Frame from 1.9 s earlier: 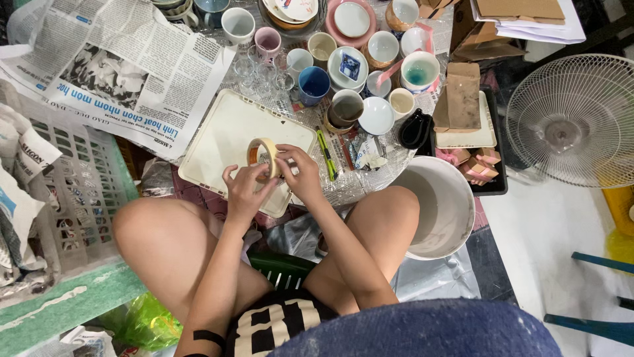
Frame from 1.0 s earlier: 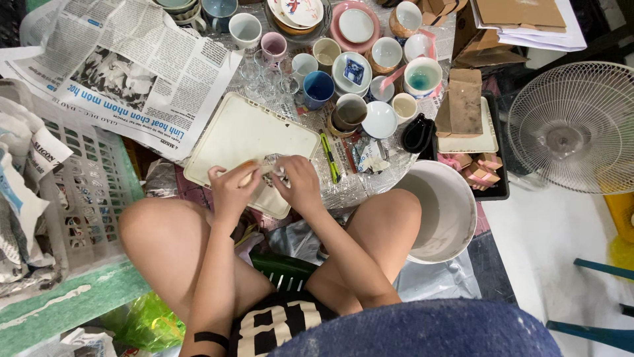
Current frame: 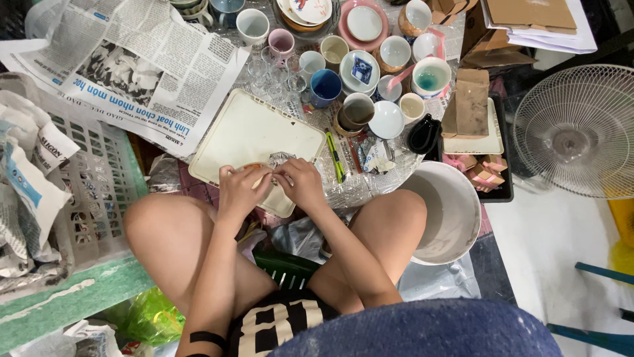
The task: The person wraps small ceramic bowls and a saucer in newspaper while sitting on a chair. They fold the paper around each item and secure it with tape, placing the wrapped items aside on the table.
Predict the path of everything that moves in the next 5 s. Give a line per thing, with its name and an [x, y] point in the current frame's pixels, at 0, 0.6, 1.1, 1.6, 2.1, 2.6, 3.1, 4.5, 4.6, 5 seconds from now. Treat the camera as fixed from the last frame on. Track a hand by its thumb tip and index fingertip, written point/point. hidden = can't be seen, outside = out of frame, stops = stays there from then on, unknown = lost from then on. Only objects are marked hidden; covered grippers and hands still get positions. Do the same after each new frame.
roll of masking tape: [255, 174] [213, 159] [226, 173] stops
small bowl wrapped in newspaper: [280, 164] [280, 164] [283, 168] [283, 167] [282, 166] [279, 169] [285, 167] [288, 179] [290, 181] [291, 183]
left hand: [269, 174]/[268, 172] [241, 155]/[236, 147] [288, 195]/[274, 150] [290, 185]/[277, 149] [291, 187]/[278, 151] [289, 186]/[279, 152] [292, 187]/[279, 152] [299, 190]/[280, 154] [301, 192]/[288, 153] [301, 193]/[290, 161]
right hand: [275, 177]/[278, 174] [311, 154]/[309, 145] [305, 155]/[304, 140] [293, 169]/[294, 142] [286, 172]/[283, 149] [284, 173]/[284, 149] [294, 165]/[298, 147] [294, 160]/[282, 165] [293, 163]/[280, 168] [293, 167]/[284, 169]

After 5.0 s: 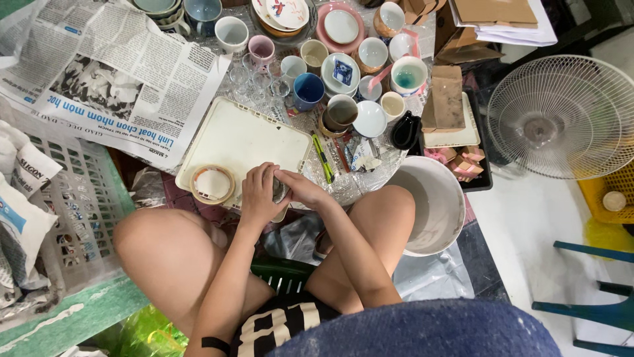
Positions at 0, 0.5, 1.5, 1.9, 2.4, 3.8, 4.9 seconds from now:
roll of masking tape: [212, 184] [212, 184] [212, 184] [212, 184] [212, 184] [215, 166] [252, 159]
small bowl wrapped in newspaper: [278, 188] [279, 186] [367, 152] stops
small white saucer: [369, 119] [369, 119] [369, 119] [366, 116] [387, 113] [271, 167] [254, 160]
left hand: [290, 196]/[276, 166] [288, 187]/[277, 166] [294, 189]/[287, 163] [294, 188]/[289, 165] [283, 181]/[278, 162] [237, 176]/[214, 155] [264, 183]/[258, 174]
right hand: [279, 171]/[271, 174] [282, 172]/[273, 174] [374, 152]/[376, 145] [378, 119]/[389, 118] [401, 120]/[406, 118] [280, 169]/[285, 150] [265, 156]/[266, 149]

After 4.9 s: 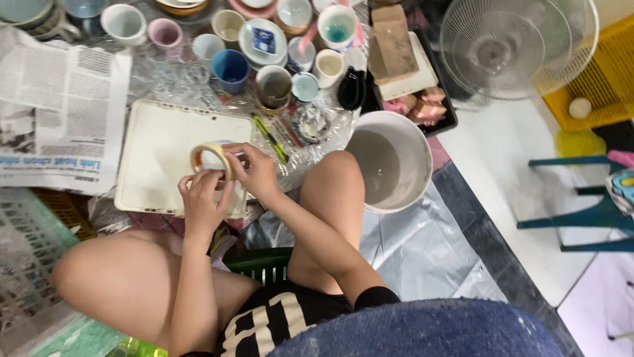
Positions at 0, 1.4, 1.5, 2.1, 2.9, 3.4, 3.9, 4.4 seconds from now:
roll of masking tape: [211, 162] [158, 166] [165, 156] [257, 129] [250, 131] stops
small white saucer: [215, 162] [242, 170] [244, 168] [251, 173] [251, 173] [251, 173] [251, 173] hidden
newspaper sheet with blue headline: [54, 114] [54, 114] [54, 114] [54, 114] [24, 107] [40, 101] [57, 85] [188, 216]
left hand: [230, 184]/[223, 176] [176, 165]/[170, 160] [186, 151]/[183, 140] [250, 136]/[252, 127] [158, 126]/[109, 109] [26, 126]/outside [20, 135]/[29, 135] [260, 239]/[251, 217]
right hand: [227, 157]/[228, 149] [255, 173]/[258, 155] [254, 180]/[259, 161] [254, 188]/[257, 169] [276, 170]/[281, 158] [274, 173]/[280, 158] [277, 173]/[283, 159] [270, 186]/[258, 176]

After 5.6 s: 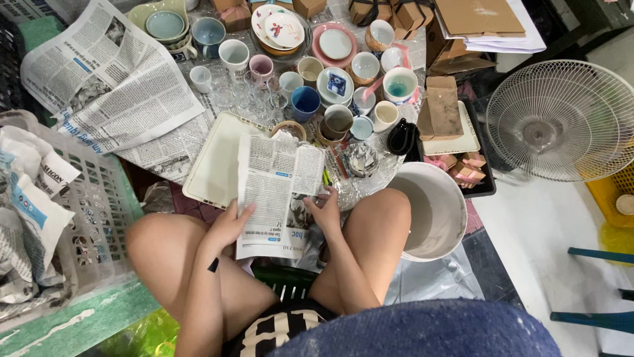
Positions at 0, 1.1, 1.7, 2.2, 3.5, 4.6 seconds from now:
newspaper sheet with blue headline: [280, 196] [286, 208] [276, 195] [277, 186] [221, 194] [205, 154]
yellow-green utility knife: [326, 178] [326, 178] [326, 178] [326, 178] [326, 178] [315, 148]
left hand: [252, 206]/[247, 198] [266, 201]/[255, 205] [243, 196]/[228, 180] [235, 193]/[217, 185] [190, 123]/[182, 130] [255, 202]/[236, 156]
right hand: [307, 201]/[324, 189] [314, 175]/[322, 161] [322, 167]/[328, 167] [330, 158]/[324, 158] [289, 206]/[291, 204] [325, 169]/[333, 166]

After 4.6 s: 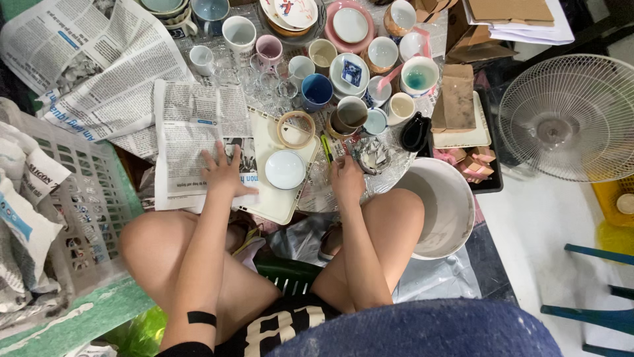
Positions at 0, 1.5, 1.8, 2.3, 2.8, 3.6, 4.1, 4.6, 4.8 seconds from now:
newspaper sheet with blue headline: [205, 145] [206, 136] [213, 204] [251, 205] [252, 199] [223, 171] [224, 170] [244, 195] [246, 206]
yellow-green utility knife: [327, 150] [298, 179] [291, 173] [314, 179] [318, 177] [293, 170] [287, 172] stops
left hand: [256, 195]/[237, 145] [222, 162]/[226, 154] [275, 231]/[277, 228] [230, 144]/[207, 115] [238, 148]/[238, 138] [217, 120]/[211, 115] [242, 117]/[237, 113] [257, 142]/[256, 136] [264, 144]/[261, 142]
right hand: [331, 163]/[339, 161] [302, 195]/[302, 194] [275, 191]/[284, 185] [296, 194]/[307, 190] [302, 195]/[312, 192] [288, 184]/[292, 184] [289, 185]/[290, 187] [292, 185]/[292, 171] [293, 181]/[292, 161]

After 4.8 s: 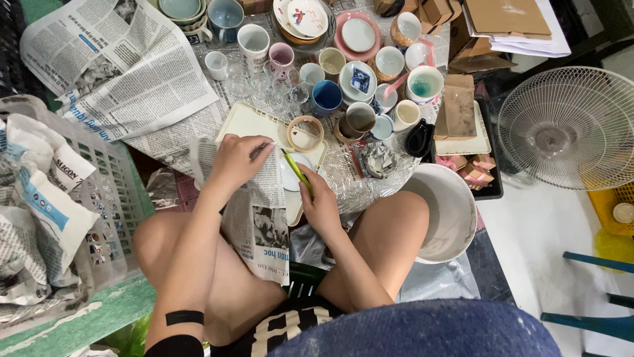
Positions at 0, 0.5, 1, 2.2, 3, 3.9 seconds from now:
newspaper sheet with blue headline: [255, 206] [246, 203] [239, 197] stops
yellow-green utility knife: [296, 170] [269, 149] [252, 144] [255, 148] [259, 154] [263, 166]
left hand: [273, 147]/[270, 145] [252, 131]/[247, 133] [241, 136]/[237, 135] [240, 133]/[235, 136] stops
right hand: [300, 184]/[300, 164] [278, 165]/[277, 146] [260, 157]/[259, 144] [268, 169]/[264, 156] [272, 177]/[267, 162] [273, 190]/[269, 170]

